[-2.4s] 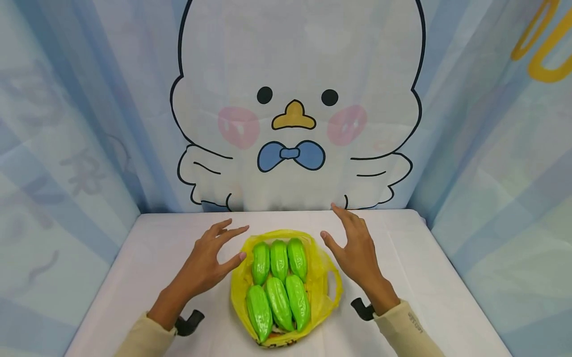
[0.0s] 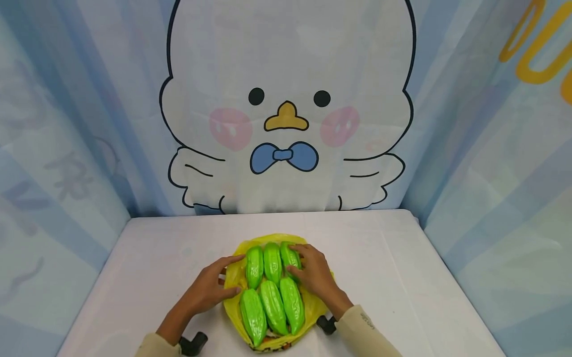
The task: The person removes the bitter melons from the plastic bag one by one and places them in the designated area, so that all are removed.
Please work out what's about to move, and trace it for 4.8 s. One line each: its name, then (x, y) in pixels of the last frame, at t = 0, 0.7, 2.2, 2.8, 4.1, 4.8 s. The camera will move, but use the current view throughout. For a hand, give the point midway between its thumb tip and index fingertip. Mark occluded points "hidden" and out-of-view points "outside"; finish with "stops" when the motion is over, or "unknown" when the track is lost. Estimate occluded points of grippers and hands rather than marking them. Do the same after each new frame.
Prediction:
green bitter melon: (290, 259) (294, 258) (336, 246) (334, 254) stops
right hand: (290, 255) (294, 256) (337, 242) (336, 249) (322, 239) (288, 248)

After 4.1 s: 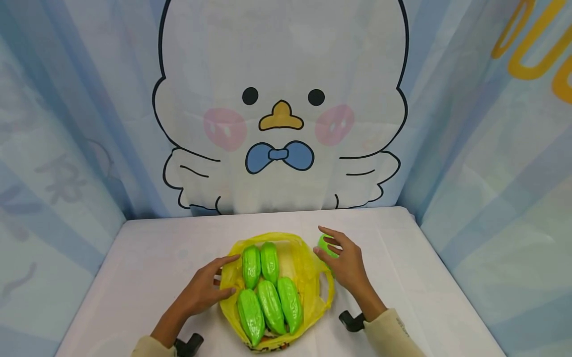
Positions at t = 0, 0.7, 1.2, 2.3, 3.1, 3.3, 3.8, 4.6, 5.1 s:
green bitter melon: (270, 262) (270, 262) (270, 262) (270, 259) (272, 258) (274, 257) (283, 249) (319, 240) (340, 241)
right hand: (318, 238) (284, 247) (274, 254) (269, 258) (272, 259) (273, 258) (284, 251) (319, 241) (339, 240)

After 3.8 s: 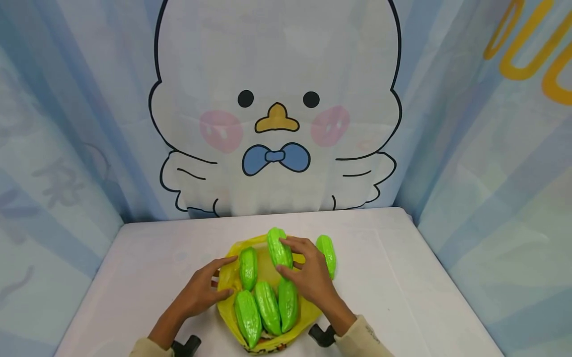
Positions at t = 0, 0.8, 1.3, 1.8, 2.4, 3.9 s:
green bitter melon: (280, 250) (315, 240) (336, 241) (345, 244) (348, 253) (344, 254)
right hand: (280, 252) (316, 241) (336, 241) (345, 243) (349, 249) (344, 243)

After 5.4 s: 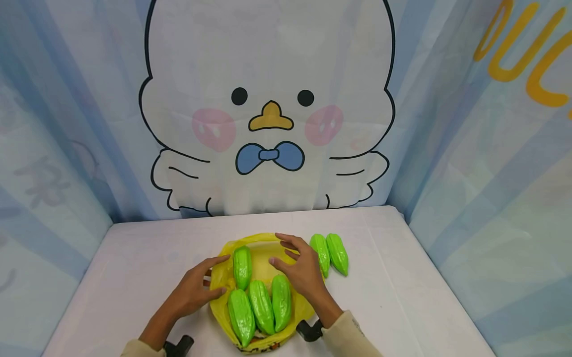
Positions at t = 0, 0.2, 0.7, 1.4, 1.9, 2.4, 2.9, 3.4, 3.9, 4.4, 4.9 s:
green bitter melon: (242, 267) (242, 267) (242, 267) (243, 266) (244, 266) (246, 265) (253, 261) (264, 255) (280, 247) (296, 239) (315, 236)
right hand: (275, 246) (267, 248) (251, 255) (242, 261) (241, 264) (244, 263) (250, 261) (262, 254) (278, 247) (296, 238) (315, 234)

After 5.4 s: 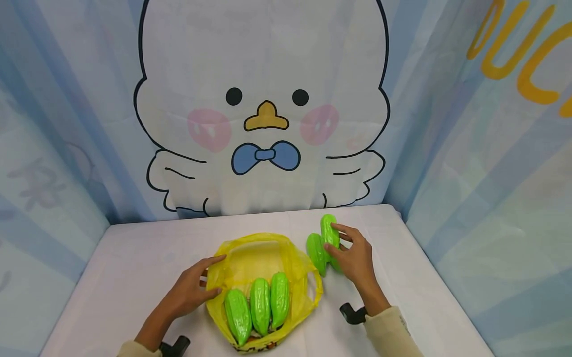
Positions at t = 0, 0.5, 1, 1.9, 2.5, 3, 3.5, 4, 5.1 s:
green bitter melon: (330, 236) (344, 237) (351, 241) (353, 248) stops
right hand: (330, 234) (344, 235) (352, 238) (354, 246) (354, 246) (349, 241) (330, 249) (310, 265) (283, 288)

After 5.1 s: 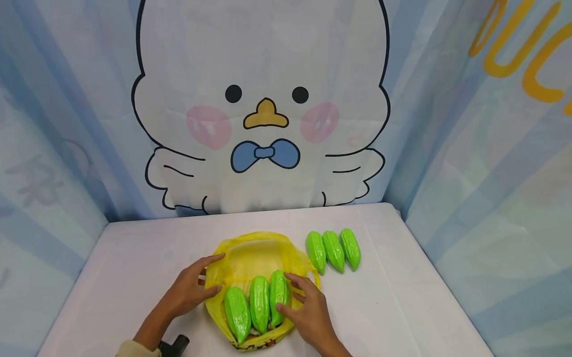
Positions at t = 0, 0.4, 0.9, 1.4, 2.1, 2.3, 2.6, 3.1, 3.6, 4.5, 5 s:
green bitter melon: (279, 297) (279, 296) (280, 293) (286, 284) (300, 263) (306, 259) (314, 253) (330, 245) (346, 239) (367, 234) (375, 233)
right hand: (282, 286) (278, 291) (281, 287) (287, 278) (302, 261) (307, 257) (316, 252) (333, 243) (349, 239) (369, 231) (377, 231)

